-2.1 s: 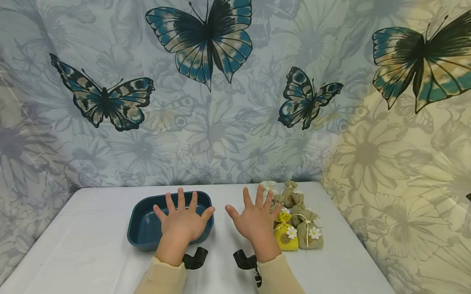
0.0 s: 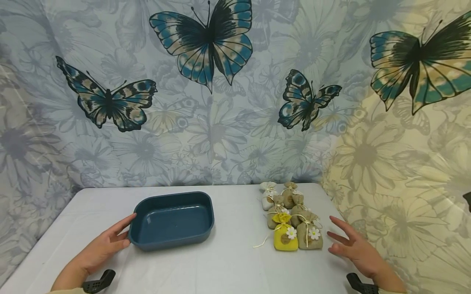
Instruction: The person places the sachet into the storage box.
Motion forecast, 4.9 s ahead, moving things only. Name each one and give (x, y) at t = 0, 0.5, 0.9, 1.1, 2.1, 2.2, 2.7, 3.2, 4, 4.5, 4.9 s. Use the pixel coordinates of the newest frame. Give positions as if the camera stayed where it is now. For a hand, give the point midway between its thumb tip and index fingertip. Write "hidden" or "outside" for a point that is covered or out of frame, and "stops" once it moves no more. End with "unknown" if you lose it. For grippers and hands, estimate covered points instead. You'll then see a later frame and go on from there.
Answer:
right hand: (338, 229) (327, 234) (318, 236) (317, 236) (316, 235) (317, 235) (319, 233) (323, 233) (327, 230) stops

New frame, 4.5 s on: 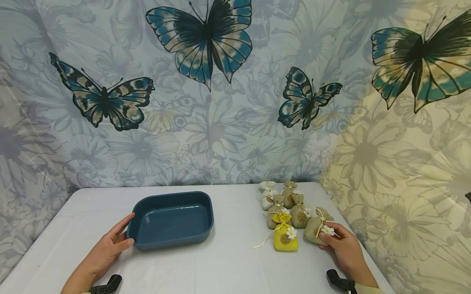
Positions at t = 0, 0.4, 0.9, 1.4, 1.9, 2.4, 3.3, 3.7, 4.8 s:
beige sachet with white daisy: (318, 230) (318, 230) (318, 225) (299, 193) (245, 173) (194, 182) (155, 207) (156, 211) (156, 212)
right hand: (327, 229) (327, 230) (327, 224) (311, 192) (255, 172) (203, 181) (163, 208) (164, 211) (177, 197)

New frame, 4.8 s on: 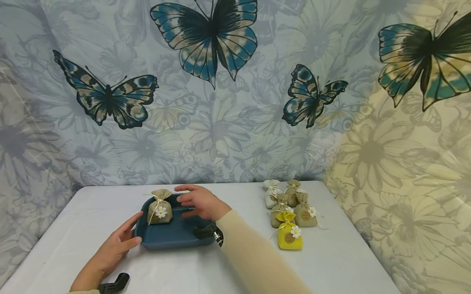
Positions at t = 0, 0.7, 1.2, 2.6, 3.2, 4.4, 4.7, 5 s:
right hand: (181, 196) (259, 192) (306, 210) (308, 231) (302, 234) (297, 233) stops

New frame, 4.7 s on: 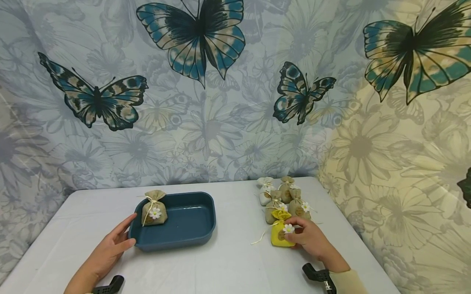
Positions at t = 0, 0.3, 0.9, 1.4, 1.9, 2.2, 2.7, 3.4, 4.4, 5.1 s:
yellow sachet with white daisy: (282, 232) (282, 233) (282, 233) (282, 233) (282, 233) (278, 234) (278, 225) (264, 201) (193, 193) (180, 206)
right hand: (291, 231) (291, 231) (291, 232) (291, 232) (291, 233) (288, 233) (290, 224) (274, 199) (199, 190) (188, 206)

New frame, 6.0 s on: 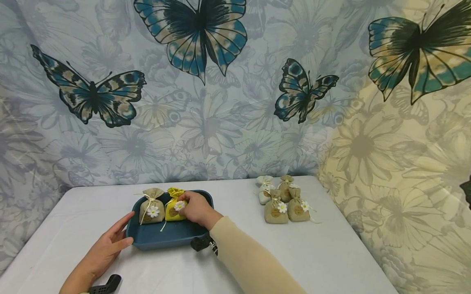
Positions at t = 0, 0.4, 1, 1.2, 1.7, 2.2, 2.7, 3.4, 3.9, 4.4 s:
right hand: (184, 209) (184, 208) (191, 200) (201, 196) (230, 194) (278, 198) (318, 209) (322, 210) (319, 204) (311, 206)

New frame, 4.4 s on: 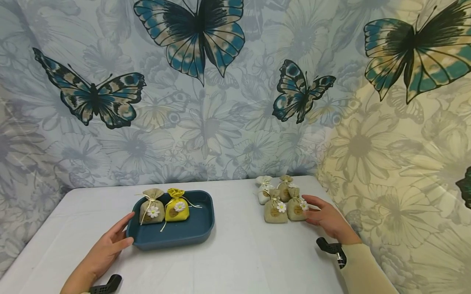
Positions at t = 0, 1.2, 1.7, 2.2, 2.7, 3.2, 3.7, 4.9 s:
beige sachet with white daisy: (297, 208) (298, 211) (300, 212) (301, 214) (306, 200) (283, 185) (242, 185) (195, 207)
right hand: (310, 205) (304, 212) (306, 214) (309, 217) (312, 201) (290, 183) (248, 187) (200, 208)

